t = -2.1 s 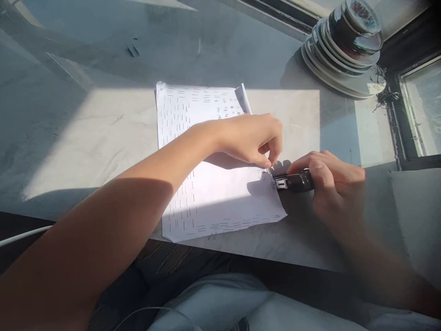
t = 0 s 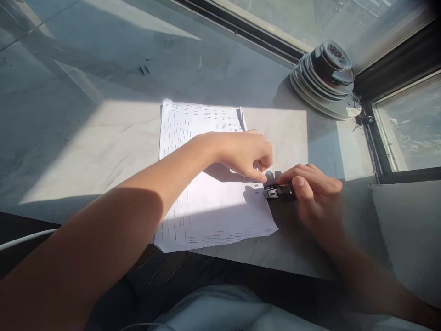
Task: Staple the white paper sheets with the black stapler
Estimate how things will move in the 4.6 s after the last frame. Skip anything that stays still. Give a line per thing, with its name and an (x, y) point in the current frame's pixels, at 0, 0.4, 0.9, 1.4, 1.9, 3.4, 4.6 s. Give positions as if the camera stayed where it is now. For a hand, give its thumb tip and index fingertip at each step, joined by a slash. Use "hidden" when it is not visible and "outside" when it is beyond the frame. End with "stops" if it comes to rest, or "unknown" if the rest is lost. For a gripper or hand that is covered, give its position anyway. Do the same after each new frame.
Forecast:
black stapler: (283, 192) (281, 191) (279, 189) (277, 190) (277, 189) (293, 187) (283, 180)
left hand: (266, 184)/(248, 177) (264, 187)/(248, 178) (263, 185)/(249, 178) (262, 184)/(248, 177) (256, 181)/(248, 178) (264, 178)/(249, 173) (258, 185)/(263, 172)
right hand: (294, 174)/(281, 190) (294, 174)/(281, 190) (289, 174)/(280, 191) (286, 176)/(280, 191) (284, 184)/(267, 181) (246, 198)/(264, 190) (283, 176)/(284, 174)

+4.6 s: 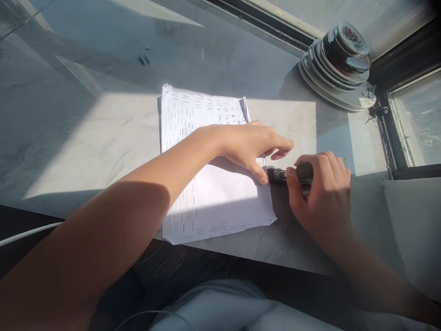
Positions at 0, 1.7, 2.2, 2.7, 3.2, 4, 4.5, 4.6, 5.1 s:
black stapler: (291, 175) (327, 156) (258, 115) (250, 114) (255, 113) (249, 108) (254, 80) (253, 79) (284, 69)
white paper sheets: (214, 169) (236, 150) (243, 149) stops
left hand: (264, 180)/(269, 166) (273, 157)/(273, 156) (262, 38)/(242, 79) (257, 43)/(245, 83) (250, 36)/(244, 81) (211, 22)/(220, 51) (229, 41)/(237, 61) (234, 53)/(241, 62) (219, 58)/(221, 39)
right hand: (291, 170)/(292, 168) (304, 165)/(320, 161) (263, 128)/(264, 113) (279, 102)/(253, 99) (291, 97)/(264, 90) (259, 116)/(252, 101) (260, 94)/(252, 86) (262, 92)/(252, 87) (278, 77)/(280, 66)

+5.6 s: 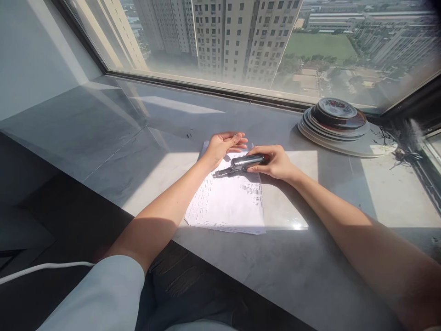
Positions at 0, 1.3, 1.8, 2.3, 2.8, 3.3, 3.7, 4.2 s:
black stapler: (245, 165) (245, 164) (245, 163) (248, 154) stops
small strip of staples: (189, 135) hidden hidden hidden (233, 142) (229, 140) (228, 138) hidden
left hand: (245, 131)/(244, 136) (178, 136)/(168, 129) unknown
right hand: (247, 170)/(246, 161) (267, 149)/(273, 143) (259, 154)/(252, 149) (248, 160)/(248, 151) stops

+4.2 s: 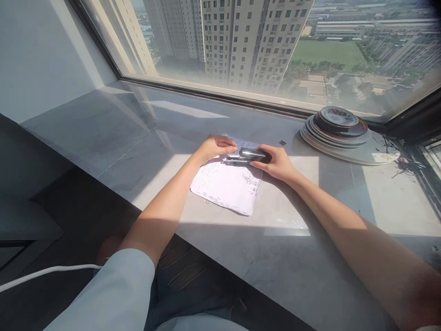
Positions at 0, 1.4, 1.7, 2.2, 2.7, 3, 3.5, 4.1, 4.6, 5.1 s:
left hand: (238, 150)/(235, 147) (237, 161)/(237, 159) (238, 162)/(238, 160) (234, 161)/(234, 161) (237, 154)/(238, 151) (237, 151)/(237, 147) (239, 161)/(238, 157) (237, 161)/(237, 160) stops

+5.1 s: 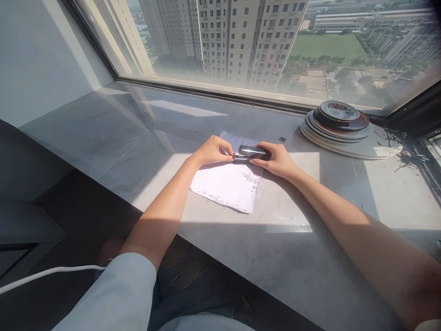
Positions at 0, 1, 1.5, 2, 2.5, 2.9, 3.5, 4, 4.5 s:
black stapler: (252, 154) (253, 154) (253, 154) (253, 153) (253, 154) (253, 154) (265, 143) (263, 147) (261, 148)
white paper sheets: (228, 175) (228, 175) (228, 175) (228, 175) (228, 175) (228, 175) (223, 162) (217, 157) (218, 157)
left hand: (234, 159)/(234, 159) (228, 158)/(237, 154) (231, 157)/(235, 155) (236, 157)/(229, 158) (237, 157)/(227, 158) (237, 158)/(232, 158) (225, 146)/(230, 144) (230, 151)/(235, 146) (236, 164)/(249, 159)
right hand: (251, 160)/(253, 153) (251, 160)/(253, 153) (251, 160)/(253, 153) (251, 160)/(252, 152) (251, 160)/(251, 152) (250, 159)/(252, 153) (261, 147)/(265, 141) (262, 149)/(263, 143) (259, 151)/(256, 141)

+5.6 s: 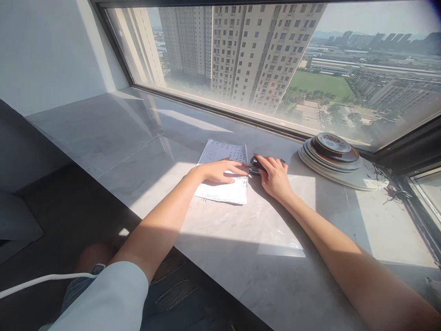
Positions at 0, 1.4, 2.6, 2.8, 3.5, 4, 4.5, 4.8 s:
black stapler: (263, 165) (263, 167) (265, 166) (265, 164) (268, 163) (274, 160) (250, 173) (270, 186)
white paper sheets: (224, 172) (224, 172) (223, 171) (224, 171) (227, 173) (234, 183) stops
left hand: (233, 181)/(248, 175) (234, 180)/(248, 179) (237, 179)/(248, 179) (237, 179)/(248, 179) (238, 180)/(254, 179) (255, 187)/(261, 190) (202, 136)/(195, 146) (176, 133)/(178, 147)
right hand: (263, 170)/(254, 156) (264, 169)/(252, 158) (251, 173)/(248, 165) (255, 169)/(253, 158) (266, 165)/(269, 161) (272, 158)/(277, 163) (245, 176)/(248, 172) (265, 191)/(269, 185)

